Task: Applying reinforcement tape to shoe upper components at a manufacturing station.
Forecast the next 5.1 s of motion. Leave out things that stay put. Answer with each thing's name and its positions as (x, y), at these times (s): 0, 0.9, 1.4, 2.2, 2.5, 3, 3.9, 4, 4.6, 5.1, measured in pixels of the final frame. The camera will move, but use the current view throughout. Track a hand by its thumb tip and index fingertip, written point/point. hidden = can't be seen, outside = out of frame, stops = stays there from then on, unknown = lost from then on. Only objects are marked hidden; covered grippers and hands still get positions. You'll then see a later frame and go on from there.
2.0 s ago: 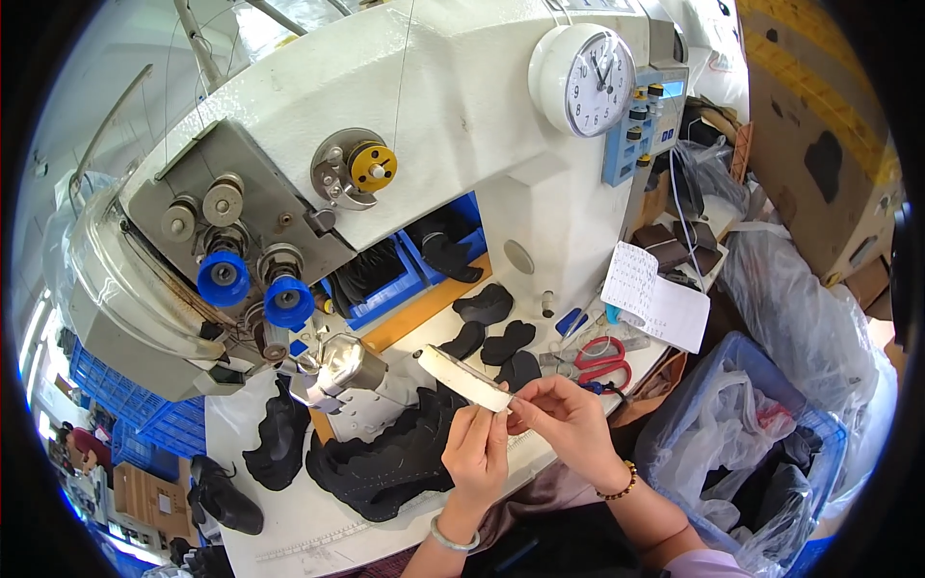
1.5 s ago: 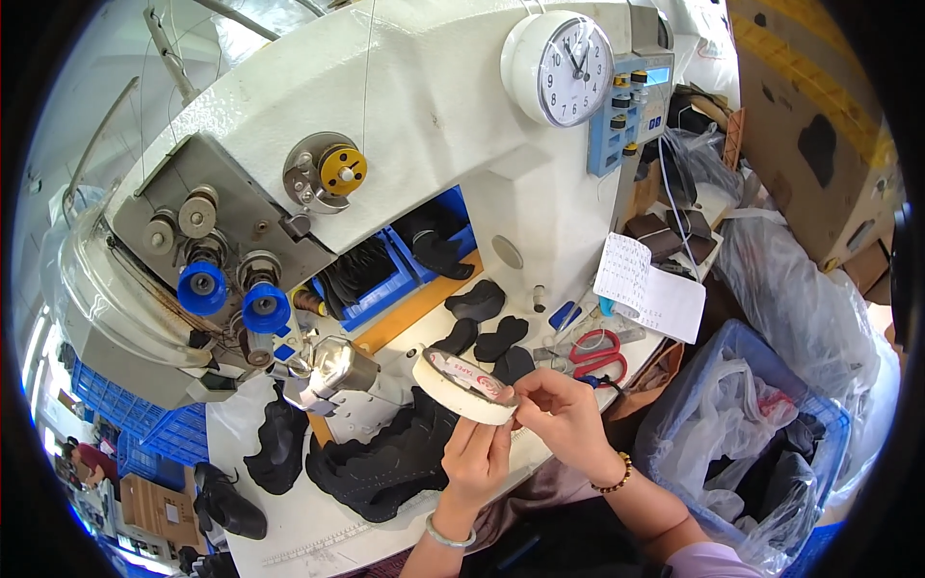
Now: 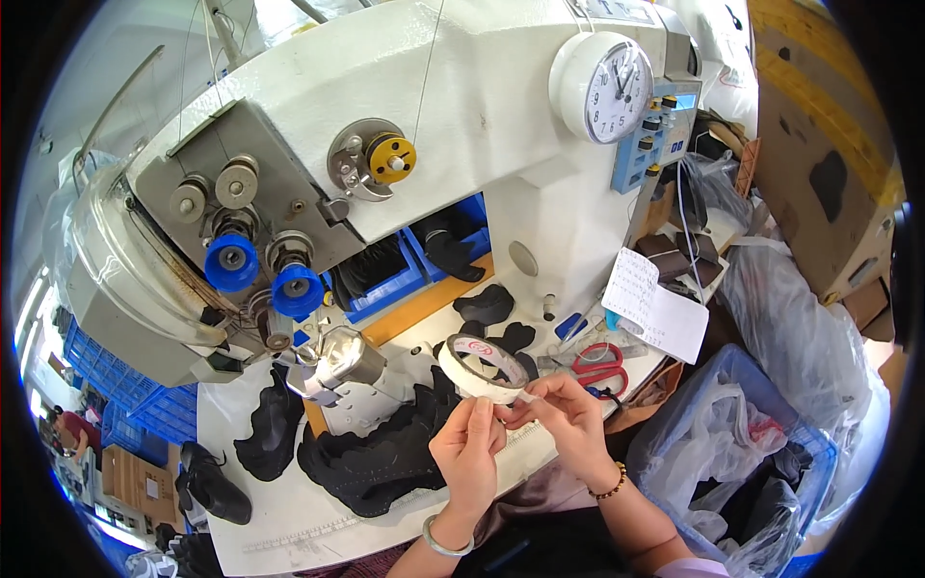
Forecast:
roll of white tape: (483, 368) (481, 373) (493, 382) (482, 390) (480, 389) (483, 389) (464, 382) (463, 382) (476, 386) (485, 382)
left hand: (479, 401)/(503, 413) (457, 396)/(479, 405) (454, 396)/(466, 401) (469, 401)/(488, 416) (471, 403)/(489, 412) (472, 402)/(491, 412) (482, 419)/(496, 413) (489, 422)/(497, 409) (499, 427)/(504, 409) (468, 415)/(489, 426)
right hand: (534, 405)/(532, 396) (525, 410)/(531, 407) (527, 420)/(539, 385) (517, 414)/(517, 404) (515, 413)/(516, 403) (512, 412)/(515, 401) (518, 414)/(520, 400) stops

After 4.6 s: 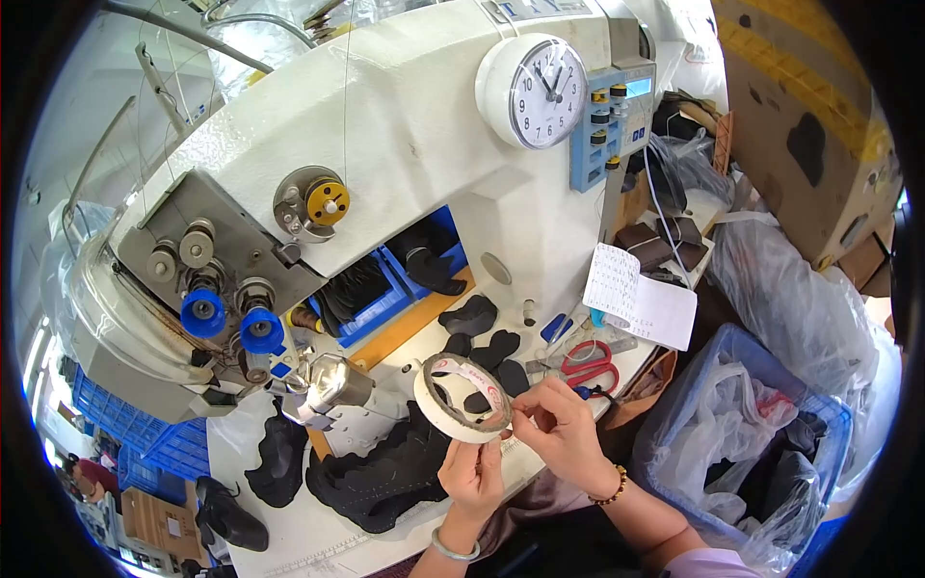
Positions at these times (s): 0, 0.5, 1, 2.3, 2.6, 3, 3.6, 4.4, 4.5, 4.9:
roll of white tape: (462, 397) (470, 393) (455, 403) (446, 400) (444, 399) (451, 392) (451, 414) (467, 418) (465, 421) (449, 410)
short strip of white tape: hidden hidden hidden hidden hidden hidden hidden (526, 424) (523, 437) (555, 481)
left hand: (490, 435)/(493, 417) (457, 426)/(479, 436) (488, 439)/(487, 419) (446, 432)/(468, 426) (457, 436)/(470, 418) (443, 429)/(469, 426) (470, 433)/(482, 399) (478, 403)/(512, 404) (462, 395)/(502, 401) (405, 378)/(425, 393)
right hand: (515, 418)/(515, 409) (511, 424)/(515, 410) (512, 422)/(515, 407) (499, 422)/(506, 389) (500, 416)/(501, 405) (508, 417)/(507, 408) (509, 424)/(512, 420) (552, 434)/(557, 431) (555, 442)/(559, 438) (598, 478)/(596, 473)

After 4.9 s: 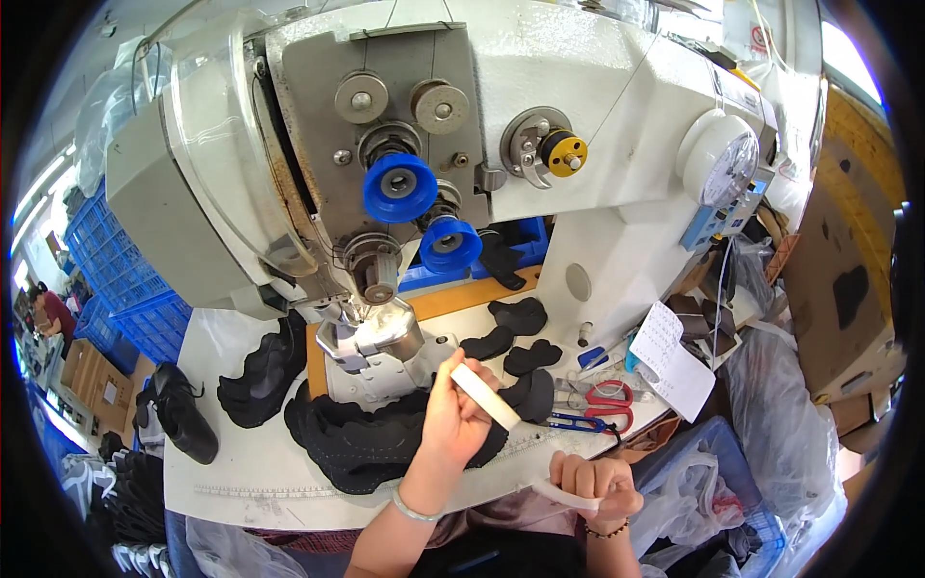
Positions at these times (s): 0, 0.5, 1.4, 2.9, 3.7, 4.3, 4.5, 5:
roll of white tape: (486, 396) (499, 401) (508, 395) (532, 408) (518, 397) (516, 395) (528, 396) (537, 399)
short strip of white tape: (565, 496) (594, 455) (568, 469) hidden hidden hidden hidden hidden
left hand: (452, 349)/(470, 371) (462, 349)/(484, 370) (467, 363)/(486, 365) (492, 378)/(528, 397) (508, 395)/(544, 408) (513, 393)/(544, 401) (497, 380)/(539, 393) (501, 369)/(530, 380)
right hand: (608, 503)/(603, 499) (614, 463)/(610, 449) (573, 468)/(572, 455) (517, 488)/(514, 455) (552, 425)/(552, 415) (550, 422)/(556, 412) (556, 428)/(566, 419) (598, 433)/(606, 417)

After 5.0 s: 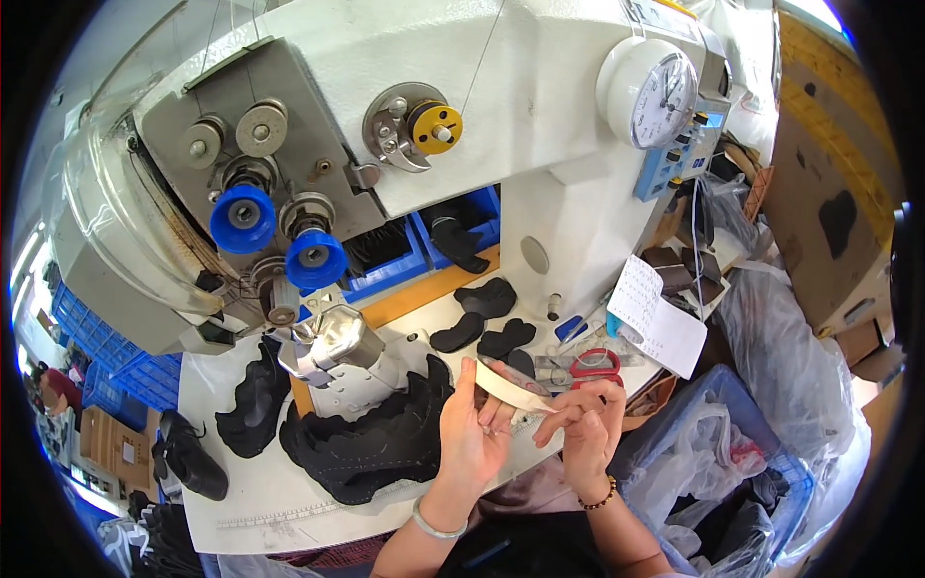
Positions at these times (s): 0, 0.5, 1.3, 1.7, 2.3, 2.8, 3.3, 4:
roll of white tape: (509, 386) (505, 383) (512, 387) (499, 390) (499, 391) (510, 392) (507, 389) (474, 383)
left hand: (466, 361)/(498, 368) (452, 360)/(481, 364) (452, 358)/(507, 351) (502, 379)/(530, 376) (460, 360)/(500, 358) (463, 358)/(502, 357) (456, 355)/(488, 351) (423, 352)/(434, 342)
right hand: (579, 413)/(585, 394) (548, 417)/(554, 430) (597, 415)/(594, 427) (575, 418)/(567, 431) (583, 425)/(579, 441) (588, 431)/(587, 446) (604, 438)/(604, 452) (534, 448)/(553, 417)

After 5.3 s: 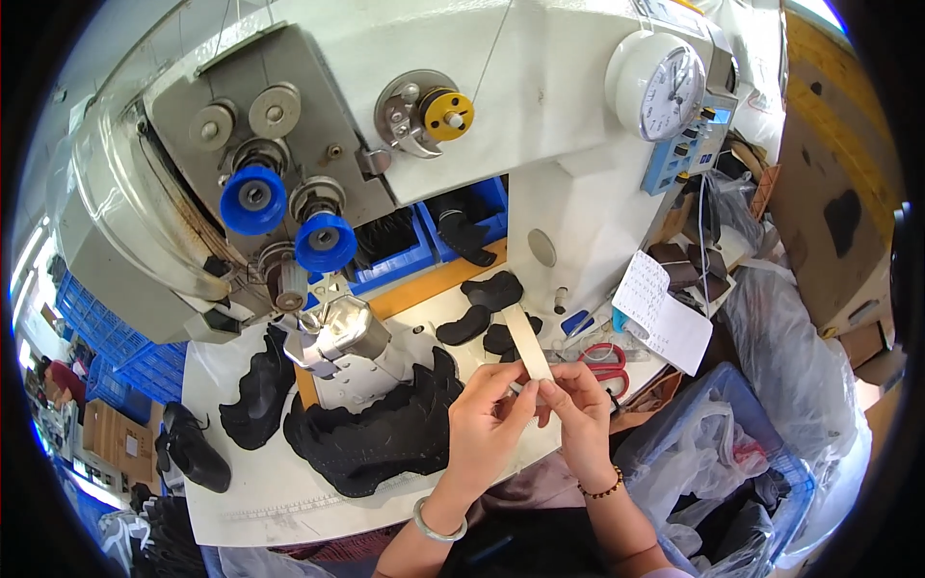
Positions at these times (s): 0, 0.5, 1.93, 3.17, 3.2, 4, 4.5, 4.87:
roll of white tape: (528, 347) (545, 367) (549, 362) (564, 359) (566, 358) (564, 374) (542, 391) (552, 386)
left hand: (531, 388)/(528, 364) (534, 406)/(536, 390) (526, 401)/(532, 372) (523, 396)/(525, 396) (524, 396)/(526, 396) (537, 401)/(532, 403) (504, 400)/(514, 407) (529, 408)/(531, 392)
right hand: (542, 390)/(543, 376) (556, 382)/(538, 371) (561, 377)/(542, 365) (537, 402)/(536, 380) (541, 399)/(540, 378) (568, 378)/(554, 368) (582, 361)/(550, 364) (578, 367)/(551, 370)

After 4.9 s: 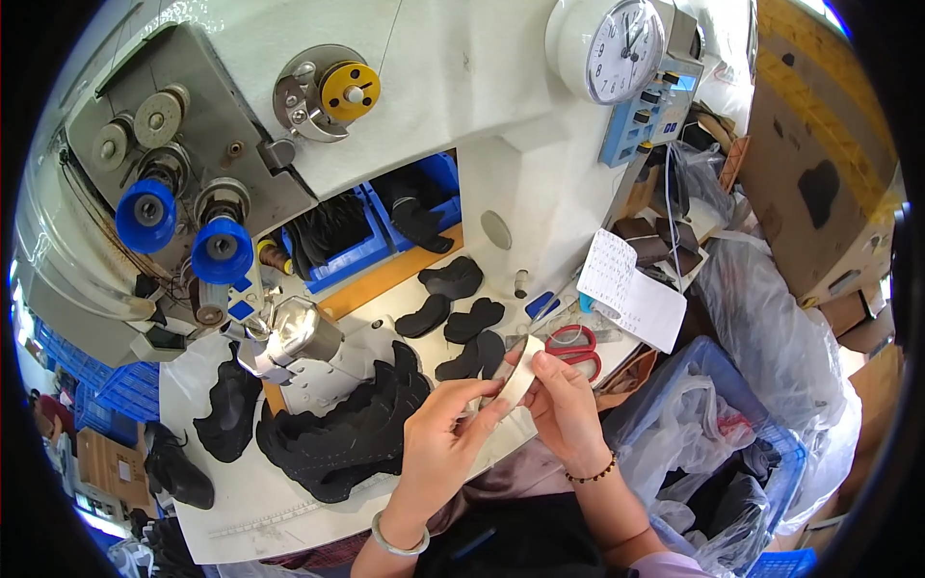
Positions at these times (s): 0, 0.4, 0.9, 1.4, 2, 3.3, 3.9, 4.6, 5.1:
roll of white tape: (517, 376) (524, 368) (523, 366) (519, 366) (511, 365) (517, 350) (518, 349) (522, 345) (510, 365)
left hand: (494, 402)/(495, 384) (510, 404)/(505, 386) (506, 396)/(505, 384) (499, 394)/(505, 380) (493, 396)/(502, 379) (479, 398)/(475, 388) (492, 401)/(492, 393) (488, 396)/(486, 389) (488, 412)/(492, 405)
right hand: (544, 355)/(515, 359) (525, 374)/(511, 371) (519, 375)/(511, 383) (516, 376)/(508, 381) (508, 371)/(503, 371) (493, 403)/(494, 384) (523, 371)/(516, 358) (500, 400)/(499, 380) (542, 355)/(520, 358)

